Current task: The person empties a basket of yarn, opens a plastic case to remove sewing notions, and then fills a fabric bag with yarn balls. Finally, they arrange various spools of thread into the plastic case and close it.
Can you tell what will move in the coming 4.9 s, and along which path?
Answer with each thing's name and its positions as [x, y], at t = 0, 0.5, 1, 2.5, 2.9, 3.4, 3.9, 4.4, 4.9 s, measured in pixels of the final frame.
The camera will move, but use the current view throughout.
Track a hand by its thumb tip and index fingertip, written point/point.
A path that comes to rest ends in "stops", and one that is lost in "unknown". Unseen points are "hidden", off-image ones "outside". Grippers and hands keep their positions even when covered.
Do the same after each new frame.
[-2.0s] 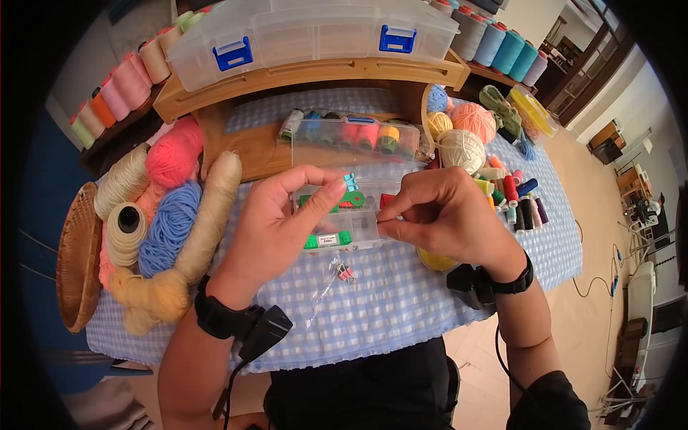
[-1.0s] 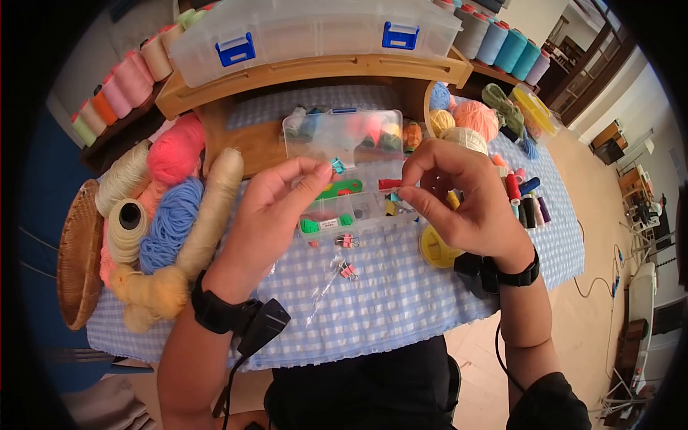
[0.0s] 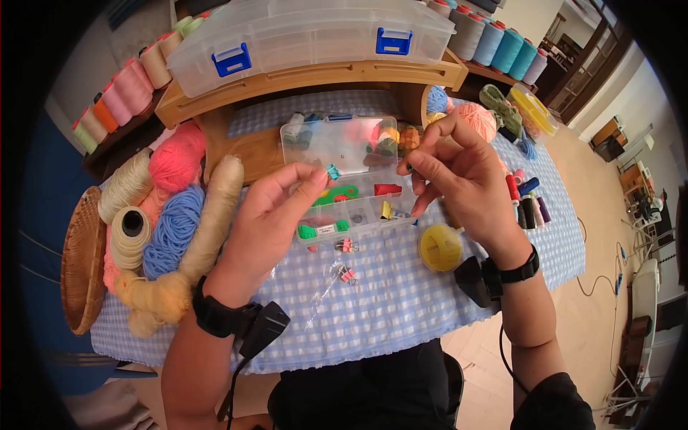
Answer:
small clear plastic compartment case: [346, 185] [346, 183] [346, 182] [347, 183] [345, 179] [340, 176] [341, 177] [341, 177] [365, 195]
teal binder clip: [333, 172] [333, 172] [333, 171] [333, 172] [331, 168] [328, 166] [327, 166] [326, 166] [357, 196]
teal binder clip: [410, 168] [411, 165] [411, 159] [424, 167] [403, 176] [401, 179] [398, 194] [395, 208] [395, 208]
left hand: [314, 173]/[332, 186] [314, 172]/[332, 186] [315, 171]/[332, 184] [315, 171]/[332, 186] [312, 169]/[329, 184] [309, 168]/[327, 179] [309, 167]/[330, 176] [308, 168]/[328, 177] [346, 197]/[357, 205]
right hand: [413, 154]/[418, 151] [406, 182]/[399, 157] [415, 169]/[407, 148] [405, 178]/[414, 165] [399, 191]/[404, 172] [396, 185]/[398, 179] [396, 205]/[398, 200] [401, 194]/[401, 192] [381, 230]/[373, 186]

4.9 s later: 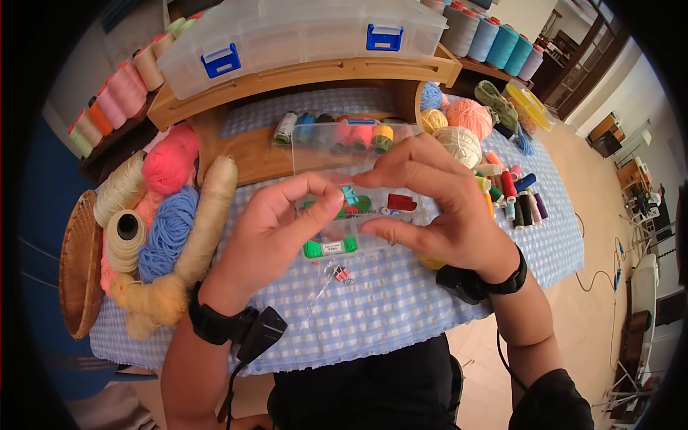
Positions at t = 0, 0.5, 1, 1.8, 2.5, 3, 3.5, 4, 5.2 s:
small clear plastic compartment case: [358, 193] [362, 201] [366, 209] [370, 220] [341, 185] [340, 184] [344, 190] [335, 185] [320, 170]
teal binder clip: [349, 195] [373, 203] [368, 213] [371, 213] stops
teal binder clip: [389, 206] [389, 206] [389, 206] [389, 206] [389, 206] [389, 206] [389, 206] [385, 223] hidden
left hand: [338, 196]/[350, 204] [351, 211]/[355, 216] [357, 229]/[366, 217] [360, 229]/[370, 217] [318, 180]/[338, 180] [318, 182]/[337, 178] [320, 185]/[338, 180] [309, 179]/[328, 179] [289, 169]/[307, 162]
right hand: [374, 228]/[366, 185] [377, 223]/[376, 194] [377, 228]/[372, 201] [371, 231]/[366, 214] [403, 206]/[400, 205] [403, 224]/[394, 219] [394, 219]/[393, 204] [400, 214]/[402, 207] [384, 225]/[376, 191]

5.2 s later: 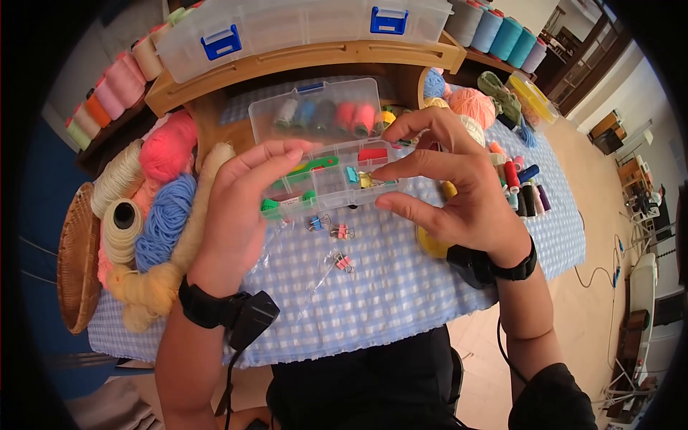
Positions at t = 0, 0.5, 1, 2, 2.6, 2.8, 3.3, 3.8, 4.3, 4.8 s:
small clear plastic compartment case: [321, 154] [319, 149] [309, 144] [313, 147] [301, 136] [320, 156] [325, 161] [328, 168] stops
teal binder clip: hidden hidden hidden [358, 250] [362, 243] [368, 251] [372, 247] [369, 216] [362, 215] [358, 215]
pink binder clip: [343, 262] [343, 262] [343, 262] hidden hidden hidden hidden hidden [366, 208] [363, 207]
left hand: [289, 153]/[308, 146] [288, 152]/[305, 144] [286, 151]/[300, 140] [296, 155]/[308, 143] [293, 147]/[291, 128] [314, 170]/[315, 144] [314, 180]/[312, 147] [290, 170]/[284, 140] [344, 237]/[350, 202] [349, 224]/[342, 208]
right hand: [387, 210]/[380, 175] [396, 199]/[391, 162] [420, 156]/[427, 158] [376, 255]/[364, 243] [383, 244]/[370, 235] [388, 248]/[376, 241] [389, 246]/[378, 238] [379, 219]/[380, 207] [379, 212]/[384, 202] [386, 219]/[379, 206]

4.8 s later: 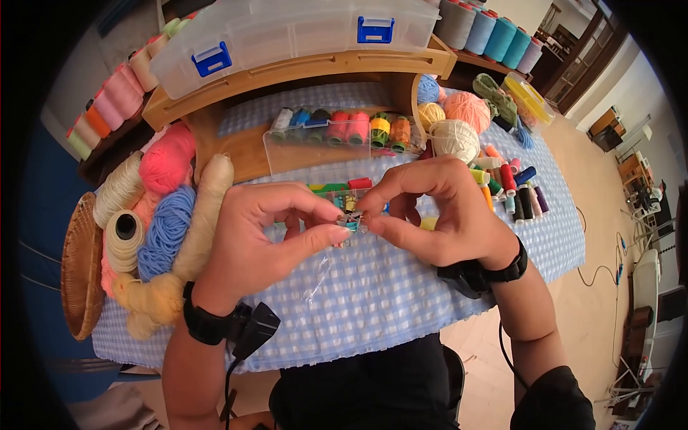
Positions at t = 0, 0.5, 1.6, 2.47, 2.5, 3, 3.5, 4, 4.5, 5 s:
teal binder clip: [350, 225] [352, 224] [347, 238] [338, 221] [337, 221] [334, 218] [332, 216] [330, 210] [326, 207] [332, 218]
pink binder clip: [356, 217] [357, 216] [356, 242] [369, 260] [366, 265] [360, 261] [355, 264] [354, 257] [354, 248] [352, 254]
left hand: [342, 234]/[334, 219] [338, 234]/[333, 223] [342, 259]/[339, 229] [338, 236]/[334, 219] [338, 234]/[334, 219] [343, 231]/[340, 226] [333, 231]/[334, 206] [331, 221]/[326, 183] [326, 218]/[320, 201] [327, 226]/[326, 216]
right hand: [378, 228]/[371, 216] [367, 232]/[370, 214] [368, 248]/[366, 237] [381, 257]/[379, 246] [381, 263]/[378, 252] [375, 273]/[377, 257] [372, 271]/[370, 253] [369, 265]/[368, 246] [369, 255]/[369, 238] [368, 260]/[363, 240]

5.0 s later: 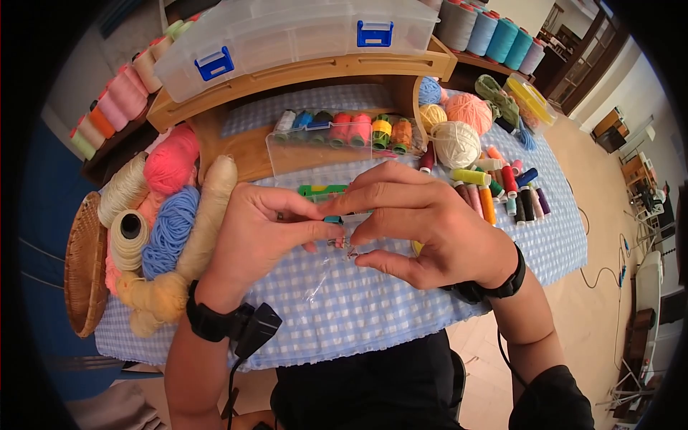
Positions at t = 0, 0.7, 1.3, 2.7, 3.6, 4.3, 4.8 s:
teal binder clip: [333, 219] [338, 224] [319, 201] hidden hidden hidden hidden
pink binder clip: [353, 255] [353, 243] [372, 190] [364, 206] [353, 225] [358, 232] [350, 212]
left hand: [329, 227]/[328, 217] [335, 230]/[327, 221] [321, 212]/[310, 200] [330, 207]/[329, 190] [354, 242]/[352, 211] [339, 239]/[345, 222] [349, 226]/[348, 216]
right hand: [368, 260]/[363, 241] [367, 252]/[363, 232] [375, 215]/[380, 201] [371, 213]/[376, 200] [370, 224]/[366, 220] [372, 222]/[369, 222] [369, 210]/[370, 207]

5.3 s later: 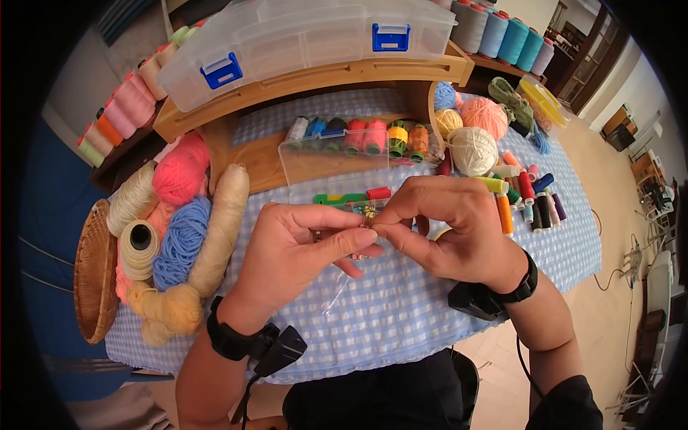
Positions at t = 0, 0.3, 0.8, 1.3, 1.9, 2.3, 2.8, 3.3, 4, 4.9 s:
pink binder clip: [366, 227] [365, 228] [363, 230] [362, 213] [344, 206] [345, 213] hidden hidden hidden hidden
pink binder clip: [358, 256] [358, 256] [358, 256] [358, 256] [358, 256] [358, 256] [358, 256] [358, 256] [368, 245] [363, 225]
left hand: [364, 235]/[371, 223] [364, 232]/[374, 221] [358, 233]/[370, 223] [353, 216]/[358, 203] [336, 215]/[336, 204] [338, 224]/[337, 210] [335, 219]/[332, 206] [336, 224]/[325, 210] [333, 207]/[328, 202] [356, 225]/[356, 233]
right hand: [386, 230]/[385, 227] [384, 224]/[388, 222] [376, 219]/[381, 216] [379, 223]/[383, 220] [380, 221]/[382, 218] [380, 228]/[382, 224] [380, 231]/[383, 229] [381, 264]/[372, 248] [389, 253]/[386, 244] [382, 231]/[384, 222]

